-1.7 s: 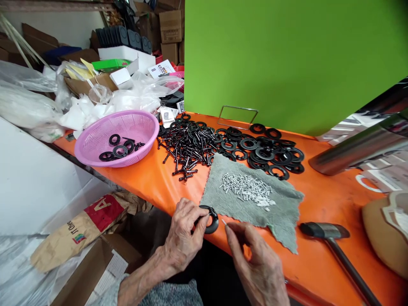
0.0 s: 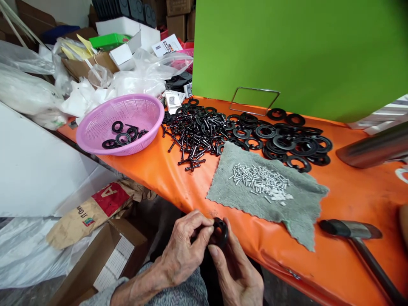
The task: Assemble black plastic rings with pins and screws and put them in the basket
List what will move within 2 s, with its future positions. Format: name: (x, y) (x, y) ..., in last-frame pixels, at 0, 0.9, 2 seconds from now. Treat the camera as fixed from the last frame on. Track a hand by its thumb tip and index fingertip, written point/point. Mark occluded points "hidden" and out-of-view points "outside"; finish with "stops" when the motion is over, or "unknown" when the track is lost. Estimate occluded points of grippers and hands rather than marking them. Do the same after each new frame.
black plastic ring: (219, 233) (217, 221) (214, 225)
left hand: (212, 227)/(216, 235) (221, 212)/(217, 217) (214, 213)/(215, 220)
right hand: (212, 251)/(223, 227) (264, 204)/(256, 196) (229, 232)/(227, 234)

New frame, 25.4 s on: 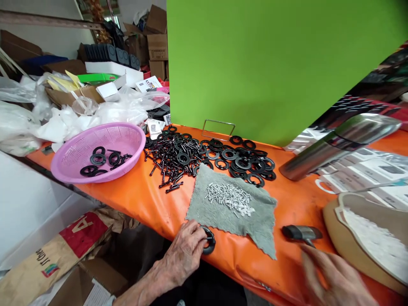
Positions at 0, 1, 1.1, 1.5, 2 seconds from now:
black plastic ring: (207, 241) (200, 238) (201, 238) (198, 238) (196, 239)
black plastic pin: (207, 237) (199, 230) (199, 231) (198, 233) (196, 233)
left hand: (202, 239)/(206, 247) (198, 232)/(199, 235) (198, 232)/(200, 235) (198, 233)/(199, 237) (194, 234)/(196, 237)
right hand: (291, 252)/(289, 246) (223, 220)/(217, 218) (223, 222)/(217, 219) (221, 225)/(218, 217) (221, 220)/(219, 221)

